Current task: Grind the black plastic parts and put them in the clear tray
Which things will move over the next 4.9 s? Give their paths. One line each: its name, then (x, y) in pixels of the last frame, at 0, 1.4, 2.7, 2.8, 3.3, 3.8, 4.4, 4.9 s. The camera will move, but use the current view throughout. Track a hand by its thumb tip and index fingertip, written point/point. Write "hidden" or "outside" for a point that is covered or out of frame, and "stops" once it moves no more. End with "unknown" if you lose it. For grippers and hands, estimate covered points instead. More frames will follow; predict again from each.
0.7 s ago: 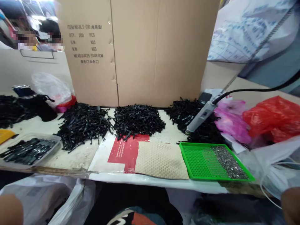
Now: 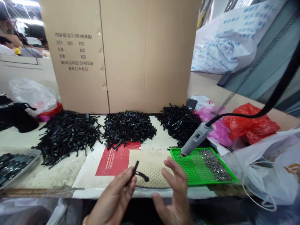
long black plastic cross piece: (137, 173) (144, 162) (143, 157) (146, 156) (151, 154) (145, 156) (140, 159) (139, 157)
left hand: (129, 173)/(129, 170) (144, 161)/(144, 163) (145, 153)/(145, 157) (148, 152)/(147, 156) (153, 149)/(152, 153) (147, 151)/(147, 157) (143, 153)/(144, 159) (141, 151)/(141, 157)
right hand: (160, 191)/(163, 171) (152, 165)/(152, 175) (175, 155)/(197, 145) (173, 141)/(190, 129) (165, 150)/(159, 143) (169, 146)/(168, 147) (159, 135)/(157, 135) (155, 138)/(151, 136)

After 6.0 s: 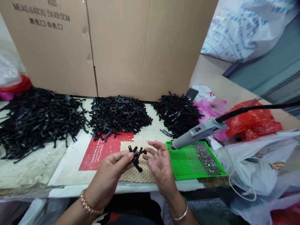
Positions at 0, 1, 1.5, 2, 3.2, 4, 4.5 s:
long black plastic cross piece: (135, 160) (136, 168) (137, 174) (140, 177) (141, 171) (140, 167) (141, 164)
small black plastic link piece: (142, 152) (142, 156) (147, 150) (144, 153) (144, 149) (144, 146) (145, 143)
left hand: (135, 154)/(138, 156) (140, 161)/(141, 167) (141, 165)/(141, 171) (144, 169)/(144, 177) (145, 163)/(144, 168) (145, 161)/(144, 165) (145, 158)/(144, 161)
right hand: (150, 161)/(155, 145) (143, 157)/(141, 149) (147, 154)/(148, 144) (145, 155)/(144, 145) (145, 153)/(145, 144) (145, 150)/(145, 141) (146, 148)/(147, 140)

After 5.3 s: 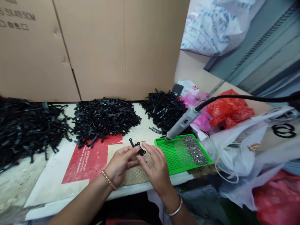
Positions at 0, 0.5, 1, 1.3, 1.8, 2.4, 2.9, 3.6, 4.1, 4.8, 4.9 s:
grey corded electric tool: (183, 122) (195, 118) (197, 128) (199, 128) (196, 128) (195, 127) (184, 123) (179, 124) (176, 125) (205, 128) (201, 129)
long black plastic cross piece: (135, 147) (149, 150) stops
small black plastic link piece: (141, 151) (153, 151) stops
left hand: (140, 147)/(138, 151) (155, 147)/(153, 148) (156, 146)/(152, 149) (157, 151)/(150, 151) stops
right hand: (144, 157)/(145, 147) (176, 125)/(180, 118) (184, 126)/(183, 124) (186, 127)/(184, 126) (182, 127)/(182, 126) (183, 127)/(183, 124) (168, 123)/(166, 121) (165, 124)/(164, 123) (161, 127)/(160, 126) (190, 126)/(190, 124) (188, 128)/(188, 126)

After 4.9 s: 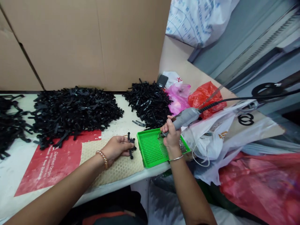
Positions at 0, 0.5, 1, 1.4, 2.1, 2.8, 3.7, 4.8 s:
grey corded electric tool: (181, 120) (179, 121) (177, 121) (183, 122) (163, 126) (165, 129) (165, 131) (158, 129)
right hand: (169, 119)/(169, 118) (167, 120)/(167, 119) (165, 120)/(165, 119) (170, 119)/(170, 117) (145, 127)/(146, 125) (146, 130)/(146, 126) (144, 132)/(145, 128) (139, 133)/(139, 131)

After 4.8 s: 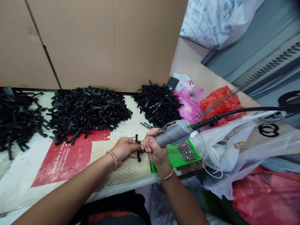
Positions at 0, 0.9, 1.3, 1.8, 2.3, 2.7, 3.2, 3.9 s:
grey corded electric tool: (170, 134) (193, 127) (189, 127) (191, 127) (189, 128) (186, 128) (173, 127) (173, 128)
left hand: (147, 147)/(139, 149) (143, 152)/(142, 148) stops
right hand: (150, 137)/(150, 135) (178, 126)/(178, 124) (176, 126)/(176, 124) (176, 127)/(177, 124) (175, 127)/(177, 124) (166, 127)/(165, 122) (156, 126)/(155, 123) (156, 127)/(155, 124)

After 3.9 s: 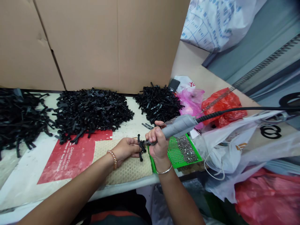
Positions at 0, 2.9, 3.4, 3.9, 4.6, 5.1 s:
grey corded electric tool: (174, 129) hidden hidden (183, 126) stops
small black plastic link piece: (143, 146) outside hidden hidden hidden hidden
long black plastic strip: hidden hidden hidden hidden outside (5, 140)
short black plastic strip: hidden hidden hidden hidden (144, 125) (111, 130)

